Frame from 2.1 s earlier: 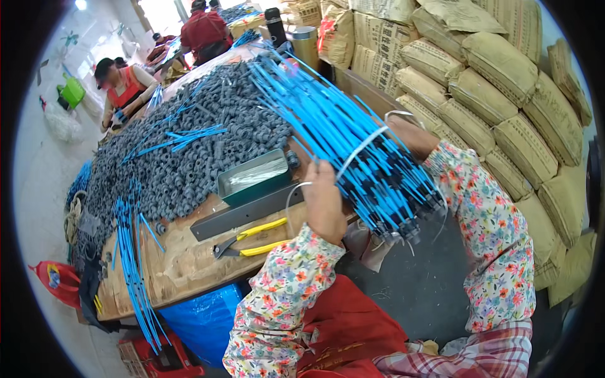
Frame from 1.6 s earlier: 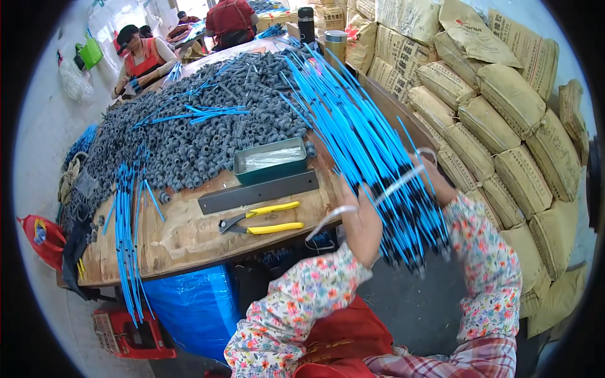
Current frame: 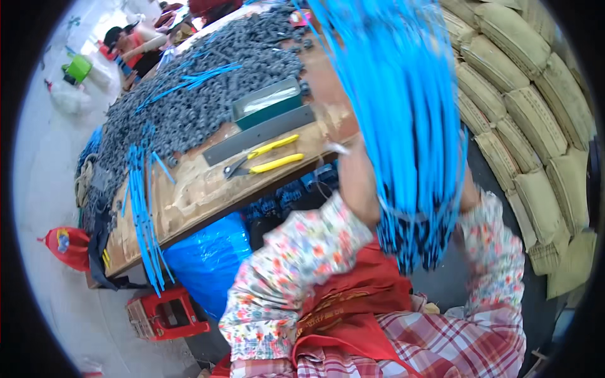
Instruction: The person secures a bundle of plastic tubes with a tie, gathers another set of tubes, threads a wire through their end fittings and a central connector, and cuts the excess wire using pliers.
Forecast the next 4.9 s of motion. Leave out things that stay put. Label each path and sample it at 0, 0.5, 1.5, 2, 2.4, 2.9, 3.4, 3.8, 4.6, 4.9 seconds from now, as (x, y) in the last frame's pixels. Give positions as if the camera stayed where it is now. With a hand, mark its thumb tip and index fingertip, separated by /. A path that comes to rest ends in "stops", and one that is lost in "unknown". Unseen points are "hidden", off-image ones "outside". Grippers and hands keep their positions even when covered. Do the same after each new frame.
large bundle of blue plastic tubes: (405, 123) (368, 25) (303, 364) (300, 357) (300, 352) (314, 343) (305, 334) (277, 318) (276, 308) (271, 321)
white plastic tie strap: (416, 216) (372, 75) (366, 349) (349, 312) (345, 316) (347, 321) (336, 312) (293, 261) (317, 314) (313, 292)
left hand: (391, 150)/(401, 139) (316, 19)/(329, 21) (298, 283)/(326, 284) (312, 296)/(358, 294) (298, 282)/(344, 285) (325, 290)/(337, 283) (323, 285)/(335, 281) (326, 282)/(338, 278) (305, 298)/(305, 293) (297, 283)/(294, 282)
right hand: (433, 143)/(415, 129) (378, 26)/(372, 22) (337, 348)/(324, 322) (287, 239)/(276, 242) (327, 273)/(342, 265) outside/(388, 370) (352, 358)/(358, 354) (268, 308)/(279, 301) (271, 277)/(276, 276) (296, 292)/(301, 292)

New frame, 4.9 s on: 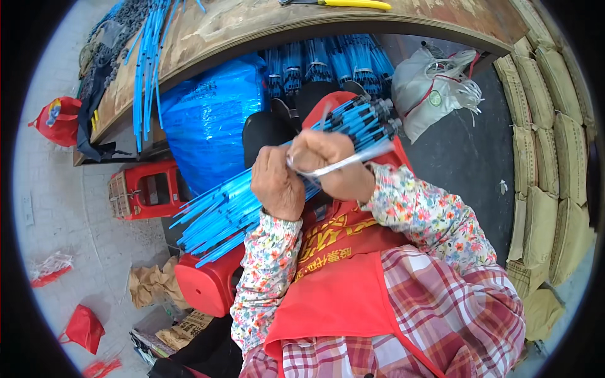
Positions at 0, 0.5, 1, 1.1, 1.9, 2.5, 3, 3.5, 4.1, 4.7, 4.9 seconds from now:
large bundle of blue plastic tubes: (248, 197) (292, 173) (291, 163) (293, 162) (301, 151) (296, 124) (294, 110) (290, 112) (292, 125) (298, 126) (300, 123)
white plastic tie strap: (312, 172) (317, 182) (310, 158) (310, 157) (345, 159) (345, 147) (346, 142) (341, 146) (364, 100) (345, 143) (345, 143)
left hand: (294, 158)/(291, 154) (302, 152)/(300, 154) (294, 109)/(293, 117) (296, 108)/(295, 116) (335, 183)/(325, 183) (341, 172)/(329, 168) (345, 151)/(337, 147) (347, 147)/(341, 141) (348, 157)/(348, 142) (339, 143)/(344, 152) (338, 145)/(343, 158)
right hand: (294, 158)/(299, 164) (295, 270)/(312, 260) (354, 185)/(350, 197) (358, 180)/(356, 193) (343, 133)/(346, 150) (350, 132)/(358, 128) (373, 106)/(373, 124) (342, 165)/(347, 169) (346, 171)/(343, 161) (358, 152)/(349, 130) (362, 163)/(362, 161)

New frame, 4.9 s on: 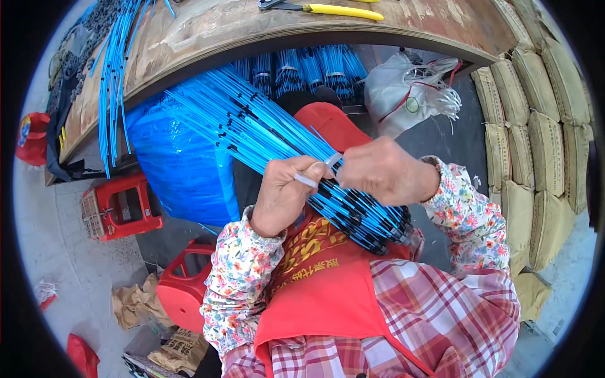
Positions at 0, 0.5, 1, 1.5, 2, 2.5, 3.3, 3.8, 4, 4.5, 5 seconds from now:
large bundle of blue plastic tubes: (282, 144) (285, 143) (269, 142) (254, 144) (272, 139) (274, 137) (264, 133) (272, 140) (268, 133) (272, 138) (273, 139)
white plastic tie strap: (331, 164) (333, 160) (328, 167) (315, 182) (322, 163) (318, 172) (321, 149) (324, 154) (326, 156) (329, 161) (329, 169)
left hand: (323, 166)/(328, 179) (325, 178)/(329, 170) (321, 177)/(321, 167) (321, 176)/(318, 177) (303, 172)/(306, 193) (278, 171)/(287, 192) (314, 156)/(328, 155) (330, 172)/(334, 166) (324, 166)/(329, 164) (319, 173)/(324, 168) (319, 176)/(325, 172)
right hand: (350, 185)/(350, 183) (343, 146)/(341, 144) (331, 156)/(337, 155) (355, 121)/(349, 137) (342, 98)/(348, 117) (327, 121)/(333, 133) (329, 127)/(321, 136) (345, 130)/(335, 130) (332, 147)/(323, 104) (337, 185)/(344, 181) (336, 160)/(331, 155)

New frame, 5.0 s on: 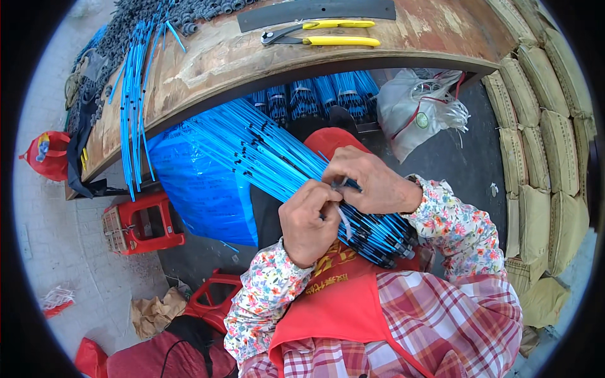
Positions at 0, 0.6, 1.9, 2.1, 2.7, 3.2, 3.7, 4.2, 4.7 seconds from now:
large bundle of blue plastic tubes: (285, 168) (282, 167) (284, 172) (291, 170) (308, 142) (350, 93) (322, 93) stops
white plastic tie strap: (338, 194) (330, 186) (333, 189) (334, 187) (358, 163) (361, 81) hidden hidden hidden
left hand: (330, 201)/(334, 198) (325, 186)/(326, 186) (332, 202)/(325, 206) (328, 212)/(320, 217) (323, 190)/(319, 171) (293, 187)/(295, 184) (299, 181)/(299, 184) (303, 178)/(305, 180) (300, 179)/(302, 178)
right hand: (345, 185)/(339, 181) (340, 186)/(332, 180) (342, 166)/(337, 168) (341, 168)/(335, 158) (374, 166)/(352, 147) (361, 86)/(361, 70) (356, 131)/(361, 124) (366, 150)/(356, 144) (291, 93)/(281, 81)

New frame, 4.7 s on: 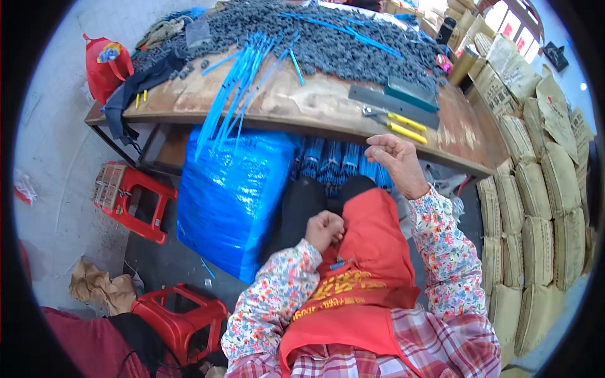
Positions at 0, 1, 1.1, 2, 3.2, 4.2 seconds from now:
small bunch of blue tubes with black fittings: (234, 90) (241, 87) (241, 86) (337, 71) (353, 135) (366, 125)
left hand: (339, 220)/(339, 220) (235, 128)/(227, 112) (234, 128)/(227, 112) (221, 127)/(209, 117) (260, 130)/(253, 122) (256, 111)/(253, 109)
right hand: (375, 152)/(369, 142) (245, 67)/(261, 70) (244, 69)/(260, 70) (319, 38)/(322, 44) (341, 148)/(345, 147) (354, 136)/(354, 141)

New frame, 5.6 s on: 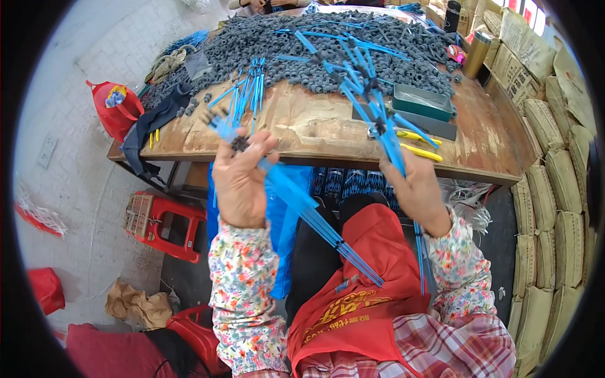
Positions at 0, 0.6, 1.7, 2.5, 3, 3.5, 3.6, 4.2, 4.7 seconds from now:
small bunch of blue tubes with black fittings: (284, 186) (285, 181) (279, 185) (272, 197) (261, 203) (256, 224) (245, 231) (230, 240) (242, 229)
blue tube piece with black connector: (259, 87) (259, 87) (259, 87) (259, 87) (259, 87) (259, 87) (259, 87) (269, 82) (304, 60)
left hand: (253, 144)/(244, 129) (257, 120)/(246, 120) (265, 134)/(250, 127) (224, 150)/(228, 145) (235, 163)/(223, 157) (205, 191)/(206, 186) (200, 202)/(200, 199) (187, 226)/(185, 216) (193, 209)/(192, 193)
right hand: (385, 161)/(386, 163) (351, 213)/(358, 210) (316, 186)/(322, 172) (331, 161)/(327, 182) (281, 211)/(296, 211) (283, 216)/(300, 212) (279, 145)/(293, 159) (282, 96)/(288, 94) (326, 78)/(334, 79)

